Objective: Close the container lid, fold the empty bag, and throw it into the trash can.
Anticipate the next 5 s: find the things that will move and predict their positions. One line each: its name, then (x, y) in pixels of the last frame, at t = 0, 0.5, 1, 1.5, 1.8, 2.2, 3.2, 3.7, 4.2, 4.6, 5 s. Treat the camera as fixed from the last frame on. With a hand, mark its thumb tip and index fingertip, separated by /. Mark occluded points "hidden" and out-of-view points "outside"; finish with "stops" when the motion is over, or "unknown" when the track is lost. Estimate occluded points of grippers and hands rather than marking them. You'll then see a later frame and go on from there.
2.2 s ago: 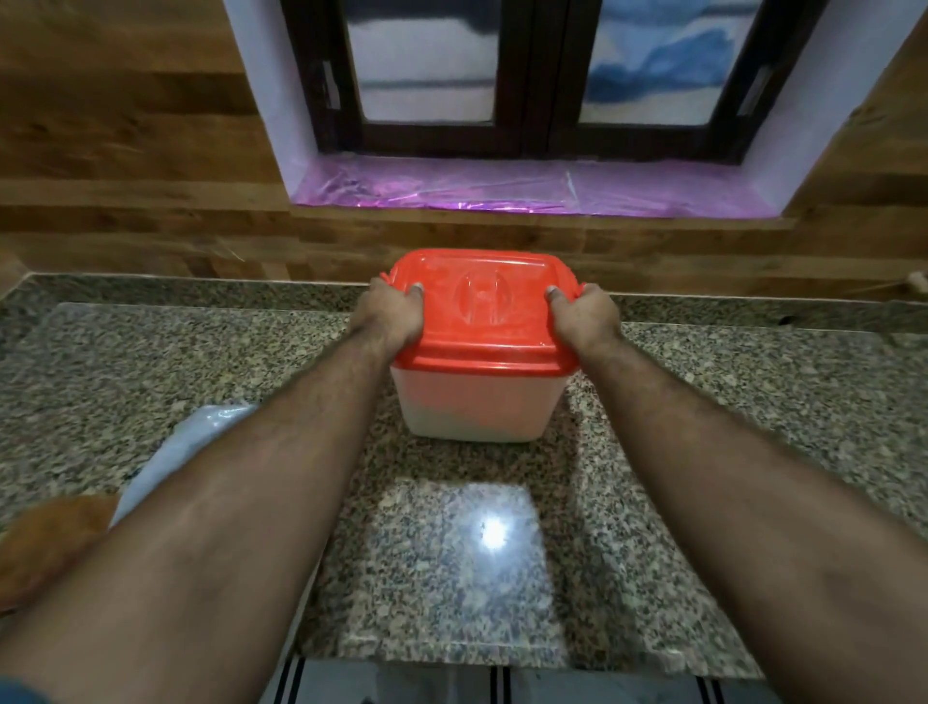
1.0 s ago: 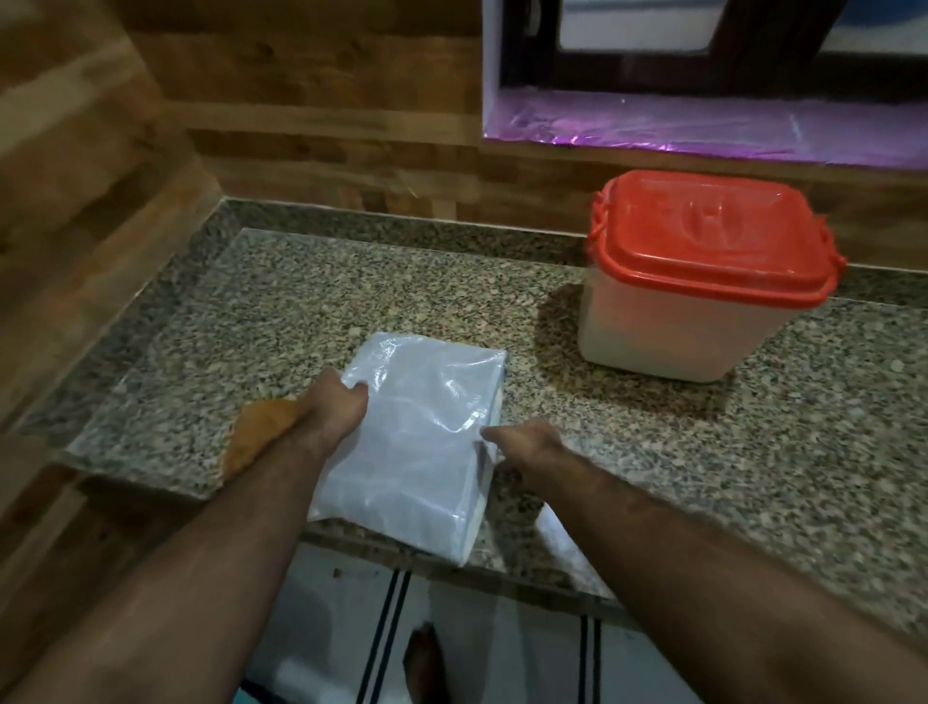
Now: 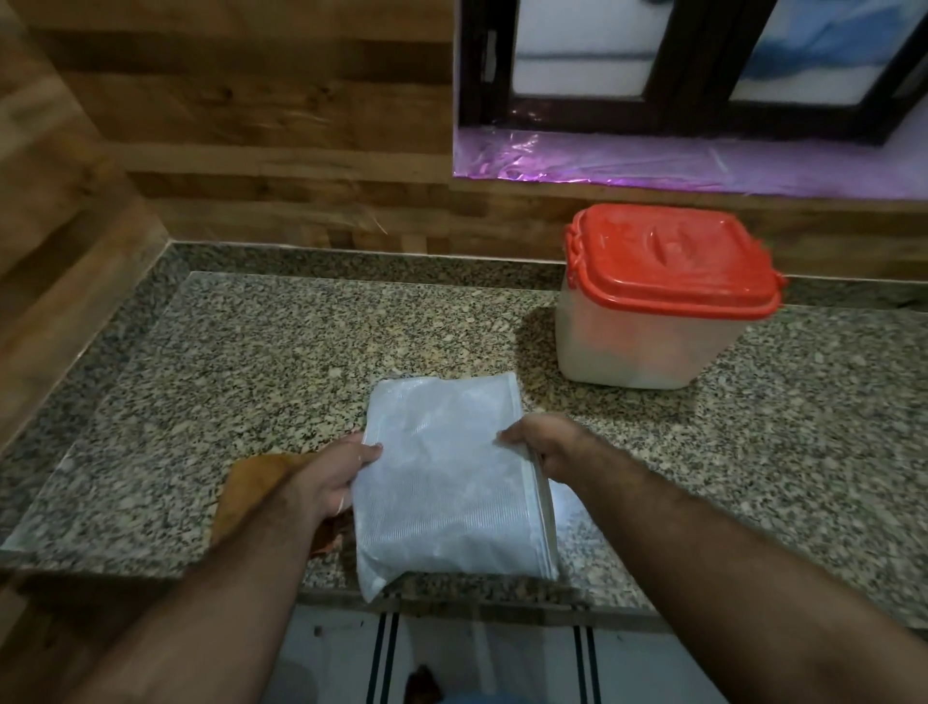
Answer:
white plastic bag: (452, 479) (478, 450) (467, 415) (489, 359) (497, 335) (480, 362) (464, 386) (455, 338) (440, 476) outside outside
left hand: (383, 454)/(393, 445) (400, 463)/(409, 426) (403, 446)/(406, 436) (458, 416)/(475, 419) (474, 432)/(489, 419) (452, 293)/(426, 320) (437, 405)/(445, 392) (444, 369)/(452, 365) (414, 483)/(346, 424) outside outside
right hand: (495, 451)/(500, 446) (536, 418)/(513, 384) (547, 371)/(520, 360) (502, 343)/(484, 351) (500, 334)/(499, 324) (484, 362)/(482, 346) (500, 415)/(475, 376) (474, 359)/(466, 332) (439, 469)/(436, 434) outside outside

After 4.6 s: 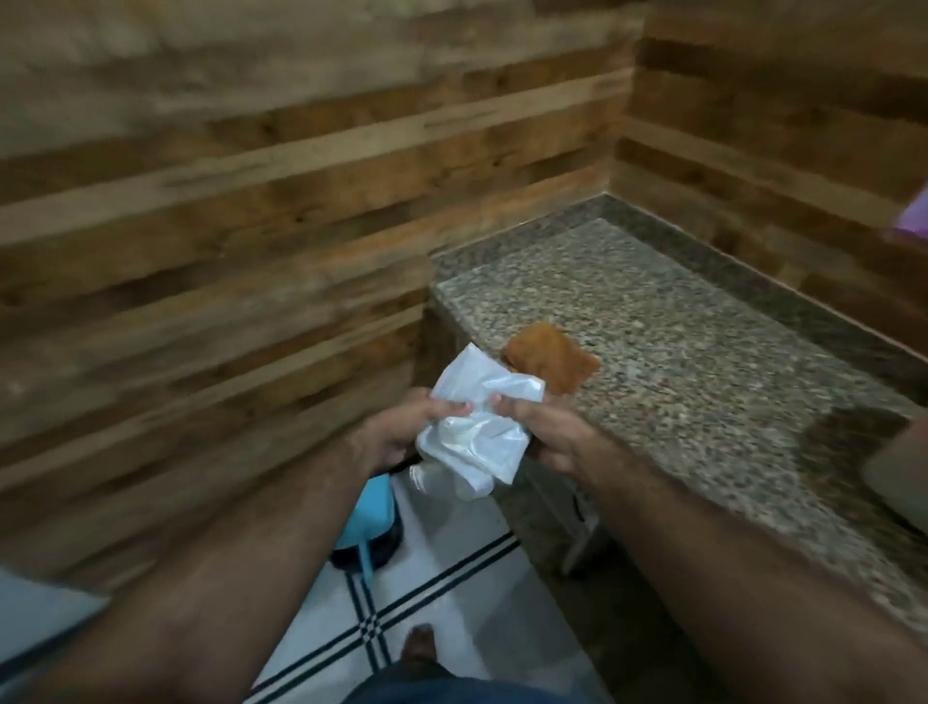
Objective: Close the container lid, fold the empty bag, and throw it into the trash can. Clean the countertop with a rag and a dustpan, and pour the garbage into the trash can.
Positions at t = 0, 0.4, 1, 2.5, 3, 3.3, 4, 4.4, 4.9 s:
white plastic bag: (476, 421) (290, 460) (278, 553) (369, 513) stops
orange rag: (551, 357) (551, 357) (551, 357) (551, 357) (551, 357) (547, 356) (691, 422) (637, 379) (644, 489)
blue dustpan: (368, 515) (368, 515) (368, 515) (427, 380) (599, 304) (686, 390) (700, 569) (643, 575) (551, 568)
left hand: (479, 416)/(475, 413) (296, 449)/(281, 452) (274, 554)/(270, 566) (335, 403)/(340, 402) (468, 344)/(472, 334) (549, 378)/(550, 343) (665, 441)/(696, 457) (621, 364)/(626, 371) (621, 469)/(642, 481)
right hand: (484, 400)/(482, 395) (342, 441)/(351, 454) (336, 569)/(360, 573) (403, 407)/(406, 440) (560, 336)/(548, 378) (647, 409)/(625, 445) (624, 562)/(581, 586) (551, 583)/(512, 612) (494, 578)/(454, 612)

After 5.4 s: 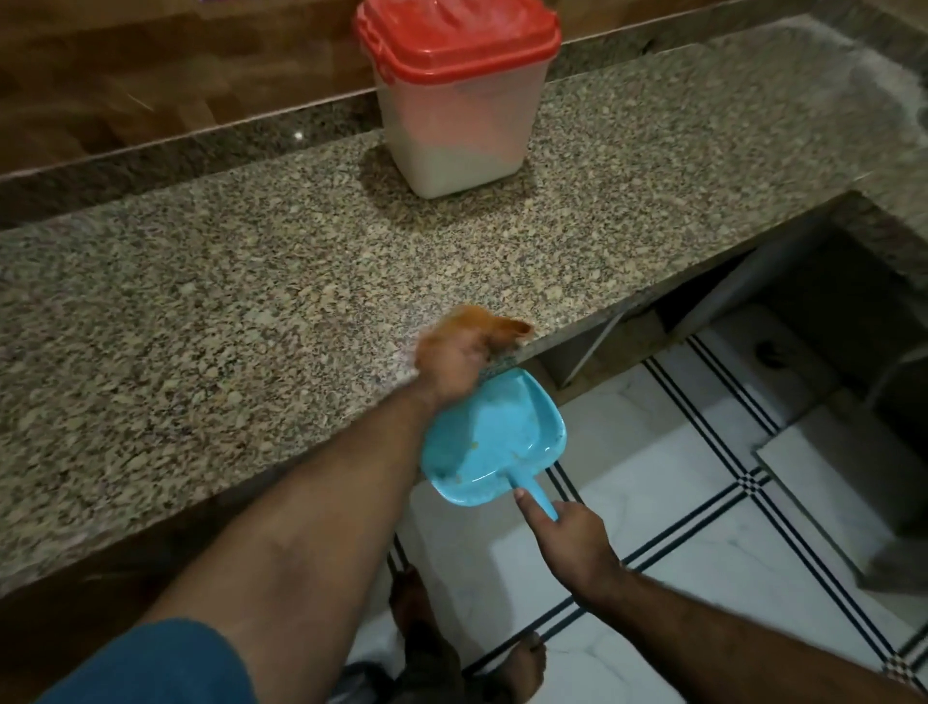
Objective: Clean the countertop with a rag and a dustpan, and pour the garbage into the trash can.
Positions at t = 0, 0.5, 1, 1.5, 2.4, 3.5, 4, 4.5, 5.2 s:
orange rag: (471, 332) (410, 293) (527, 245) (749, 177) (492, 247) (540, 304) (389, 434) outside outside
blue dustpan: (493, 438) (624, 375) (804, 311) (870, 262) (773, 261) (782, 351) (579, 616) outside outside
left hand: (494, 345)/(512, 335) (446, 302)/(475, 285) (545, 262)/(548, 251) (728, 191)/(727, 181) (529, 237)/(514, 243) (567, 304)/(572, 292) (381, 458)/(375, 446) outside outside
right hand: (522, 490)/(554, 539) (599, 454)/(618, 503) (691, 400)/(719, 442) (733, 372)/(766, 407) (681, 357)/(711, 386) (667, 407)/(694, 448) (535, 520)/(566, 560) outside outside

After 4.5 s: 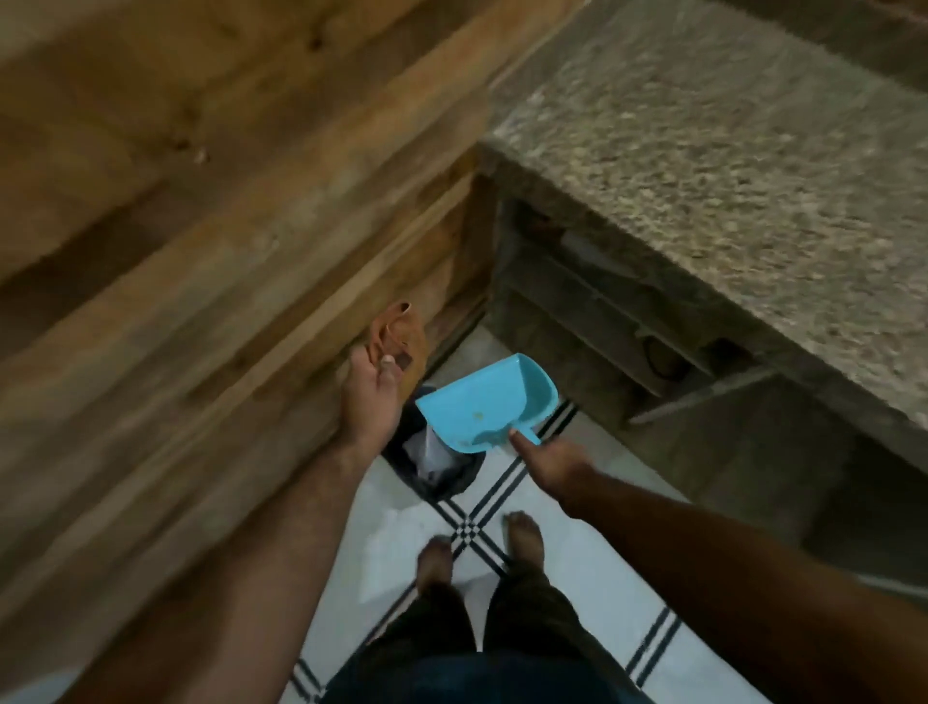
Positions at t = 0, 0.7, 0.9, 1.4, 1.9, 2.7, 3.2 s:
orange rag: (399, 345) (372, 464) (373, 463) (360, 454) (376, 464) (381, 456) (458, 378)
blue dustpan: (489, 404) (421, 448) (420, 453) (411, 433) (424, 449) stops
left hand: (387, 361)/(381, 357) (372, 474)/(371, 486) (372, 472)/(372, 484) (361, 462)/(359, 471) (375, 474)/(373, 480) (380, 467)/(378, 471) (463, 368)/(444, 367)
right hand: (513, 424)/(526, 468) (457, 469)/(462, 476) (446, 464)/(459, 474) (467, 482)/(476, 482) (465, 492)/(483, 508) (459, 512)/(488, 493) (491, 357)/(484, 365)

